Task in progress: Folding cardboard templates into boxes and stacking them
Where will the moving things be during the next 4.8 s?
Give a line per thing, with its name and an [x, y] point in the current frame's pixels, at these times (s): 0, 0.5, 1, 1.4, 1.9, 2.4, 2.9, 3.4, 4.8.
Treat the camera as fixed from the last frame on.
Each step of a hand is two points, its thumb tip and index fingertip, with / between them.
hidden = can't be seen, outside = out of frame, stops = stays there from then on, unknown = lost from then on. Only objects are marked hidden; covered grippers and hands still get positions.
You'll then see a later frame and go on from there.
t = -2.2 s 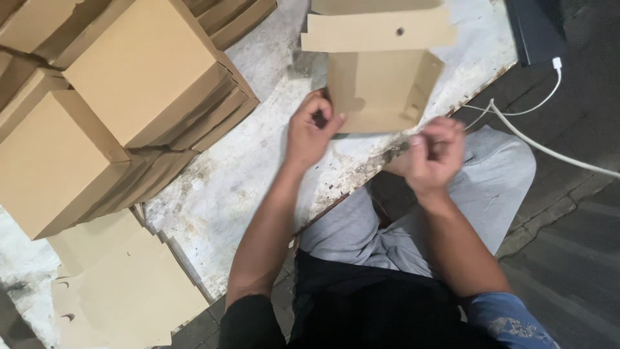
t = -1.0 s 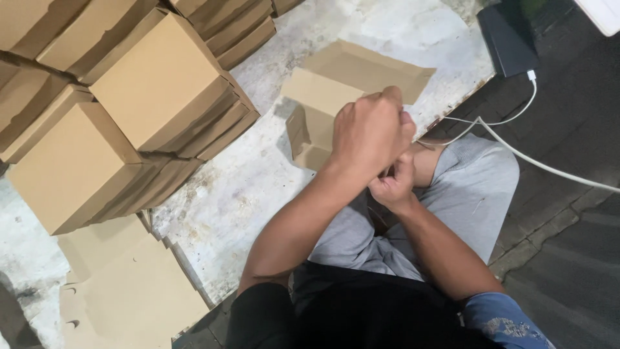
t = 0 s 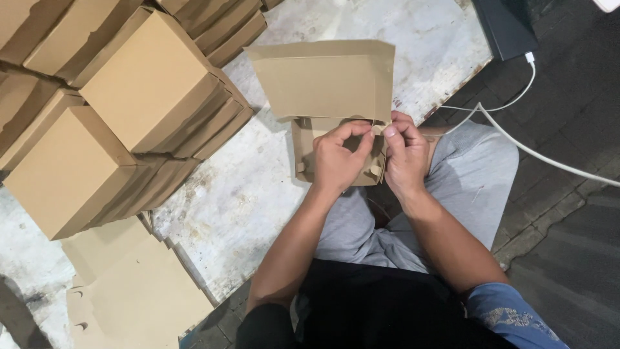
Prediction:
brown cardboard box: [334, 111] [336, 117] [337, 122] [361, 134] [366, 121] [386, 103] [415, 128] [410, 130] [353, 134]
left hand: [371, 133]/[371, 129] [377, 137]/[379, 128] [362, 136]/[374, 128] [328, 124]/[305, 107] [318, 116]/[291, 99] [369, 158]/[367, 151] [369, 146]/[367, 141] [375, 146]/[372, 144] [304, 124]/[297, 102]
right hand: [388, 127]/[385, 135] [387, 132]/[383, 138] [371, 135]/[375, 125] [399, 117]/[391, 118] [390, 134]/[401, 116] [393, 137]/[398, 130] [386, 149]/[390, 144] [373, 149]/[374, 141] [420, 124]/[411, 96]

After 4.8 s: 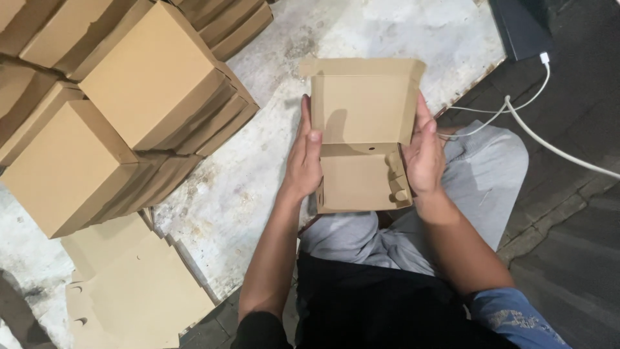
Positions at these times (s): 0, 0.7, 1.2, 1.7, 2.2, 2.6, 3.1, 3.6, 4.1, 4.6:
brown cardboard box: [363, 136] [375, 120] [352, 131] [348, 129] [340, 138] [341, 134] [369, 144] [393, 94] stops
left hand: [315, 125]/[306, 102] [399, 149]/[382, 136] [396, 154]/[393, 153] [393, 155]/[391, 158] [395, 159]/[395, 158] [385, 160]/[398, 155] [330, 132]/[305, 118] [369, 148]/[368, 145] [381, 159]/[376, 153] [379, 154]/[376, 149]
right hand: [433, 128]/[424, 99] [398, 144]/[434, 136] [413, 152]/[415, 153] [404, 156]/[408, 156] [399, 160]/[400, 156] [392, 164]/[400, 160] [437, 131]/[443, 132] [382, 165]/[390, 134] [398, 151]/[391, 147] [387, 148]/[392, 144]

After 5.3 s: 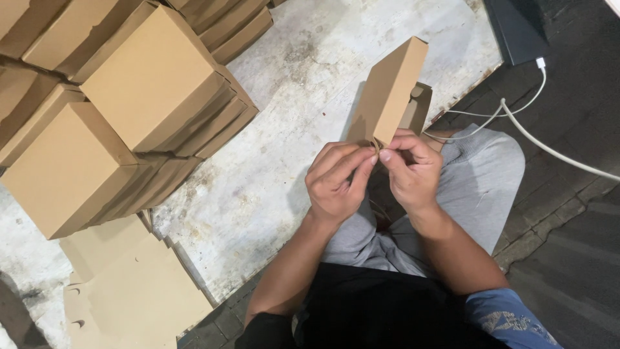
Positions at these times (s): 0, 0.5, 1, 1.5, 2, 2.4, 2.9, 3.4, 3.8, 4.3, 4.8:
brown cardboard box: [391, 95] [391, 97] [329, 93] [331, 92] [357, 103] [353, 103] [365, 102] [309, 158] [28, 152] [49, 158] [49, 158]
brown cardboard box template: [132, 283] [132, 283] [132, 283] [132, 283] [132, 283] [132, 283] [132, 283] [132, 283] [132, 283] [132, 283] [113, 287]
left hand: [375, 152]/[376, 150] [371, 148]/[369, 148] [272, 123]/[265, 115] [289, 130]/[282, 115] [331, 150]/[329, 136] [336, 152]/[333, 141] [359, 156]/[333, 139] [254, 229]/[252, 233] outside [65, 290]/[54, 294] [155, 292]/[162, 300]
right hand: [383, 151]/[388, 148] [369, 162]/[372, 146] [392, 138]/[418, 104] [353, 154]/[383, 114] [355, 156]/[369, 130] [354, 154]/[363, 130] [366, 166]/[376, 127] [440, 129]/[455, 112] [409, 132]/[439, 101] [402, 141]/[421, 113] [389, 147]/[406, 119]

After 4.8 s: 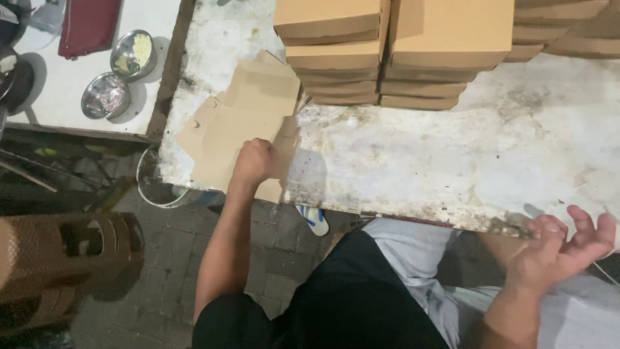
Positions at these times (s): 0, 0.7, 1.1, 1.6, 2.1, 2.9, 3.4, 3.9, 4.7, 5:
brown cardboard box template: [247, 126] [245, 121] [246, 124] [216, 103] [583, 176] [599, 156] [592, 159] [585, 159] [588, 155] [589, 155]
left hand: [266, 154]/[264, 164] [246, 138]/[239, 149] [261, 137]/[257, 129] [255, 142]/[232, 129] [553, 257]/[585, 227] [536, 209]/[540, 205] [534, 212]/[544, 204] [533, 217]/[543, 206] [538, 216]/[548, 203] [536, 211]/[550, 204]
right hand: [555, 224]/[601, 217] [536, 219]/[577, 211] [533, 222]/[572, 209] [521, 218]/[553, 204] [575, 254]/[576, 233] [561, 224]/[597, 219] [547, 223]/[593, 220] [540, 224]/[586, 224] [548, 214]/[569, 217] [552, 213]/[561, 211]

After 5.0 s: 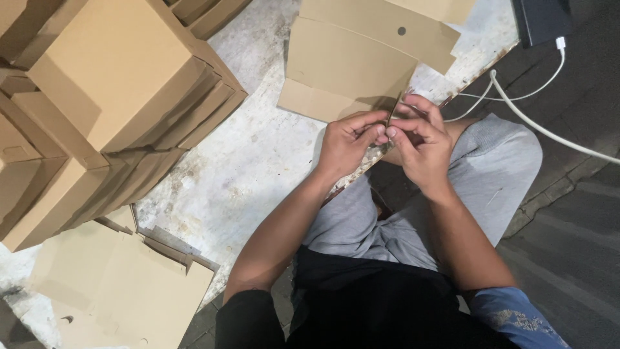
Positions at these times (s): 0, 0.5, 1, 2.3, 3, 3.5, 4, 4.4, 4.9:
brown cardboard box template: [370, 50] [366, 57] [401, 63] [400, 41] [388, 42] [396, 51] [401, 54] [380, 86] [371, 81]
left hand: [381, 127]/[385, 112] [380, 125]/[380, 120] [333, 114]/[313, 107] [360, 125]/[351, 110] [367, 128]/[363, 124] [369, 133]/[367, 129] [341, 121]/[333, 124] [309, 133]/[301, 133] [425, 96]/[413, 87]
right hand: [390, 126]/[393, 119] [382, 137]/[401, 126] [425, 101]/[445, 93] [371, 128]/[374, 118] [375, 126]/[369, 115] [370, 126]/[367, 113] [375, 129]/[380, 124] [411, 137]/[444, 92] [386, 138]/[419, 110]

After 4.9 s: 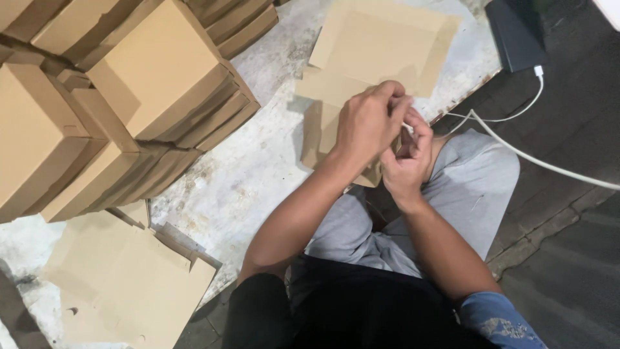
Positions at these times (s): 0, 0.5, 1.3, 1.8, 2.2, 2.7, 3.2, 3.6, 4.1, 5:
brown cardboard box template: [366, 92] [353, 98] [347, 100] [348, 102] [345, 111] [382, 98] [400, 104] [401, 109] [410, 122] [405, 109]
left hand: [412, 105]/[401, 97] [375, 125]/[377, 122] [377, 134]/[378, 128] [378, 138]/[381, 127] [375, 139]/[381, 133] [326, 120]/[296, 88] [382, 151]/[386, 151] [375, 151]/[374, 148] [378, 147]/[380, 143] [380, 138]/[375, 140]
right hand: [379, 142]/[409, 119] [391, 131]/[391, 139] [386, 128]/[388, 135] [385, 129]/[386, 137] [379, 132]/[383, 123] [415, 114]/[414, 113] [404, 133]/[414, 121] [403, 138]/[414, 127] [401, 144]/[392, 125] [392, 145]/[384, 126]

